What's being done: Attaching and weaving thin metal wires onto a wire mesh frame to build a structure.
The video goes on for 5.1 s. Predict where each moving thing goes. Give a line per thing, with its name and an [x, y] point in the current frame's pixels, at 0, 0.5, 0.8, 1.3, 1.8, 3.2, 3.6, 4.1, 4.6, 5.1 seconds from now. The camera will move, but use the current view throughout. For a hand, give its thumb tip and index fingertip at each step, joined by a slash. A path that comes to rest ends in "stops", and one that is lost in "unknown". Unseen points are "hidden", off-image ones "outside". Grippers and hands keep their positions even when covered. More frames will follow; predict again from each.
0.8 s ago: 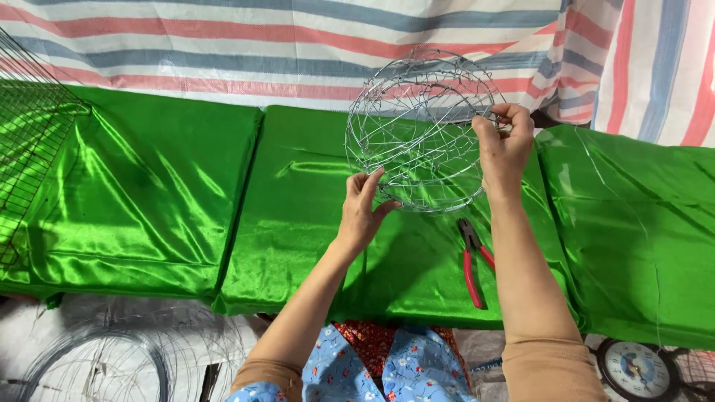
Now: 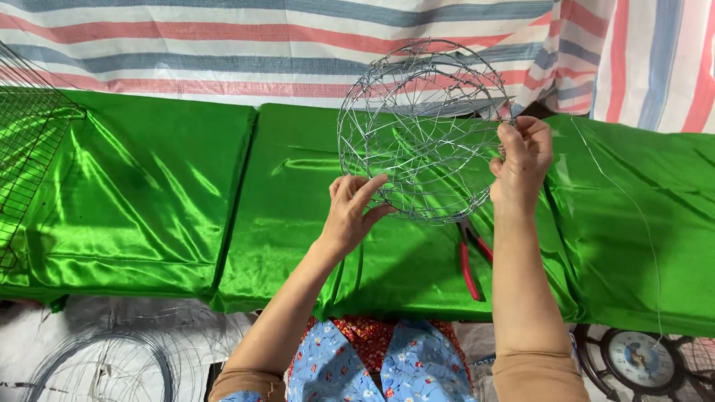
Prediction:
round silver wire mesh basket frame: [425, 132] [439, 141] [447, 148] [448, 140] [446, 142] [446, 158] [415, 161] [393, 164] [380, 153] [368, 158]
left hand: [392, 207]/[382, 177] [400, 211]/[381, 178] [407, 213]/[400, 187] [407, 211]/[400, 186] [404, 213]/[399, 190] [404, 216]/[403, 199] [367, 214]/[373, 210] [347, 222]/[355, 223] [342, 220]/[350, 210] [340, 204]/[343, 199]
right hand: [499, 122]/[517, 121] [514, 152]/[523, 151] [507, 176]/[527, 171] [414, 212]/[429, 185] [409, 211]/[425, 187] [414, 196]/[425, 201] [508, 195]/[522, 188] [488, 167]/[475, 170] [468, 182]/[466, 202] [433, 206]/[441, 221]

